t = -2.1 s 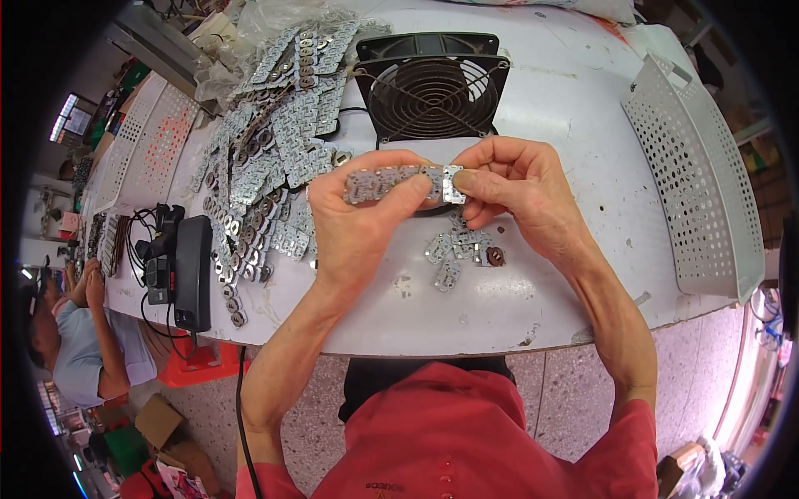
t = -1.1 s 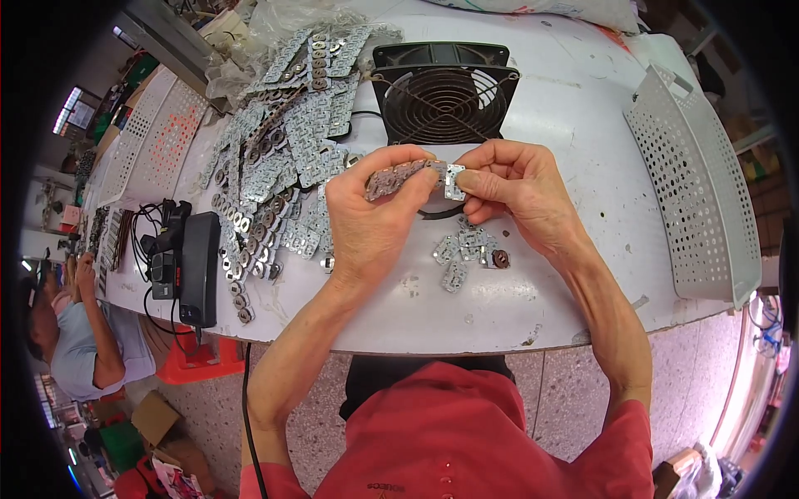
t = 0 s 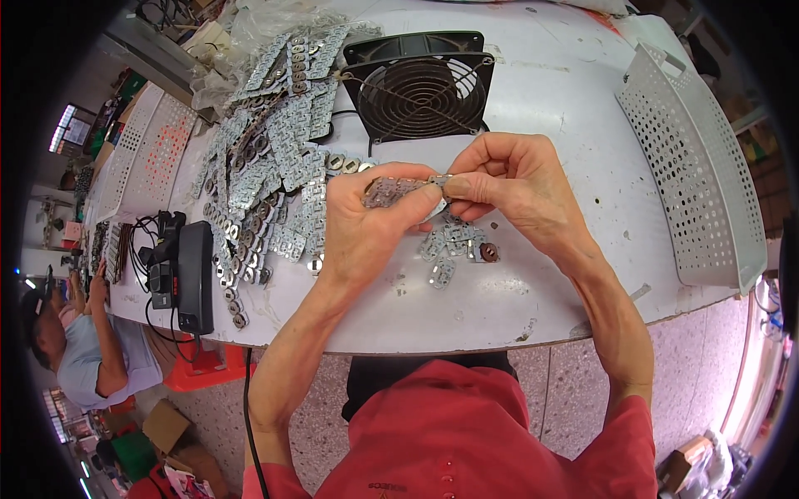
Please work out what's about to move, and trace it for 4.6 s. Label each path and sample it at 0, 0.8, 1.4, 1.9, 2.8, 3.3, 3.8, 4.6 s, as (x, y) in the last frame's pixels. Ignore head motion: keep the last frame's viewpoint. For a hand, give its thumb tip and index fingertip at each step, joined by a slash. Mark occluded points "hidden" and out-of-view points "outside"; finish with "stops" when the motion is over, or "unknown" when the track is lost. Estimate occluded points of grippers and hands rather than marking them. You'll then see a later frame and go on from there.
strip of silver metal snap plates: (402, 190) (394, 190) (388, 177) (393, 186) (401, 186) (394, 180) (402, 182) (412, 196)
small round metal snap disc: hidden (464, 163) (444, 180) hidden hidden hidden hidden hidden
left hand: (435, 190)/(436, 179) (436, 204)/(442, 183) (419, 174)/(424, 159) (423, 183)/(426, 171) (424, 183)/(432, 166) (418, 180)/(426, 168) (426, 182)/(431, 167) (441, 209)/(438, 166)
right hand: (451, 180)/(453, 180) (474, 153)/(472, 158) (456, 173)/(453, 174) (445, 189)/(444, 186) (447, 178)/(446, 177) (438, 177)/(438, 174) (451, 168)/(450, 162) (462, 171)/(457, 173)

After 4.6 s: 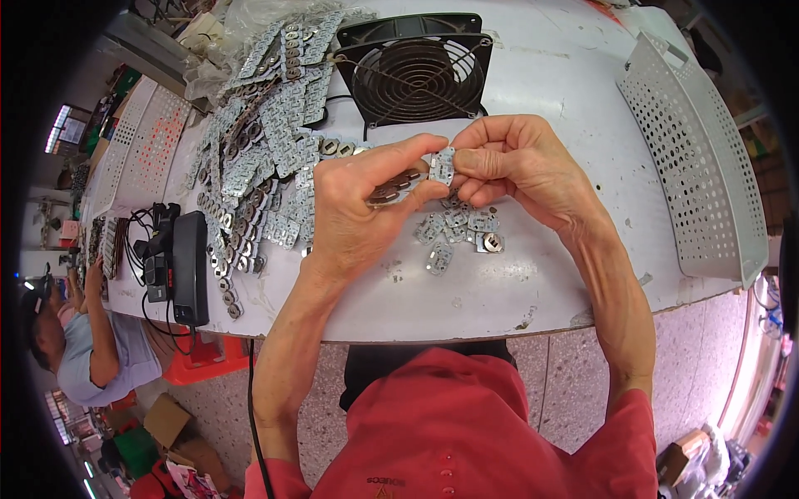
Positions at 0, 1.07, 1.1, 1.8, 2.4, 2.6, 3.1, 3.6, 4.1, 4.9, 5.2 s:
strip of silver metal snap plates: (409, 180) (376, 153) (378, 153) (392, 165) (412, 167) (412, 166) (418, 170) (421, 166) (421, 167) (415, 151) (415, 149)
left hand: (440, 193)/(436, 149) (393, 127)/(411, 131) (398, 129)/(410, 133) (432, 155)/(431, 147) (410, 151)/(422, 153) (409, 152)/(420, 150) (415, 174)/(419, 154) (424, 177)/(426, 147) (421, 175)/(428, 152) (414, 161)/(420, 140) (413, 158)/(420, 138)
right hand: (462, 154)/(456, 157) (450, 156)/(447, 158) (449, 156)/(447, 157) (441, 171)/(440, 164) (445, 168)/(444, 162) (445, 165)/(445, 161) (449, 163)/(442, 165) (455, 157)/(450, 160) (447, 159)/(442, 160) (448, 148)/(442, 145) (447, 147)/(442, 142)

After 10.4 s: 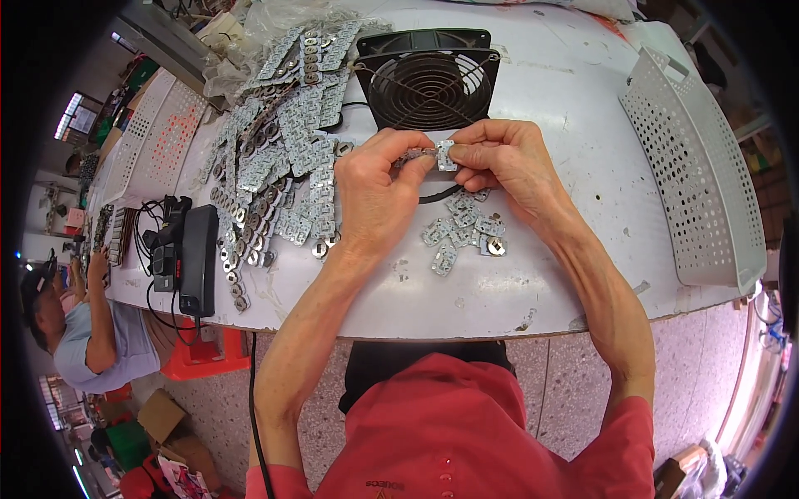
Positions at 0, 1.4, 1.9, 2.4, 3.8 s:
strip of silver metal snap plates: (431, 153) (429, 155) (425, 152) (443, 161) (434, 171)
left hand: (425, 162)/(425, 149) (430, 163)/(433, 151) (427, 155)/(425, 143) (438, 168)/(436, 162) (429, 171)/(439, 153)
right hand: (458, 151)/(452, 148) (460, 156)/(452, 155) (460, 153)/(454, 149) (466, 156)/(462, 154) (460, 173)/(460, 171)

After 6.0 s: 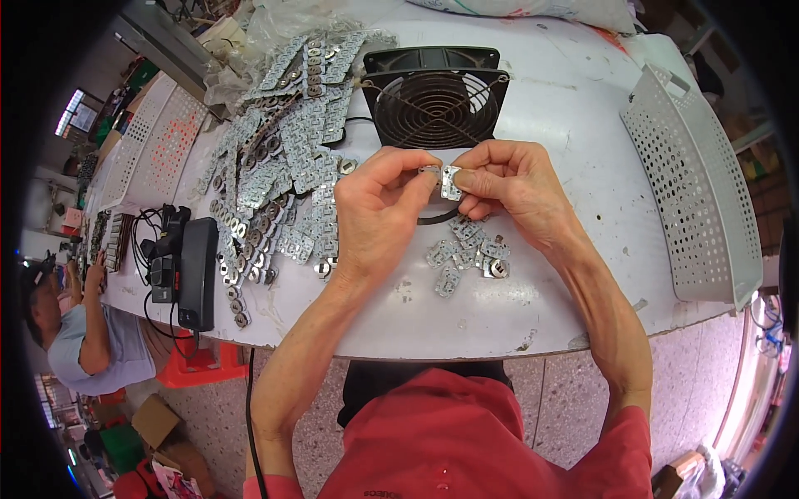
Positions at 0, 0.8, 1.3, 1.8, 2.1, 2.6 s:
strip of silver metal snap plates: (441, 177) (450, 186) (450, 214) (436, 195) (442, 203) (445, 221)
small round metal snap disc: hidden hidden (485, 160) (465, 184) (456, 193) hidden
left hand: (429, 179)/(436, 169) (445, 190)/(443, 186) (462, 221)/(464, 215) (433, 181)/(442, 172) (438, 188)/(445, 176) (448, 200)/(446, 188)
right hand: (457, 176)/(454, 174) (462, 183)/(460, 181) (497, 151)/(493, 157) (474, 177)/(472, 180) (462, 188)/(463, 188) (456, 205)/(459, 200)

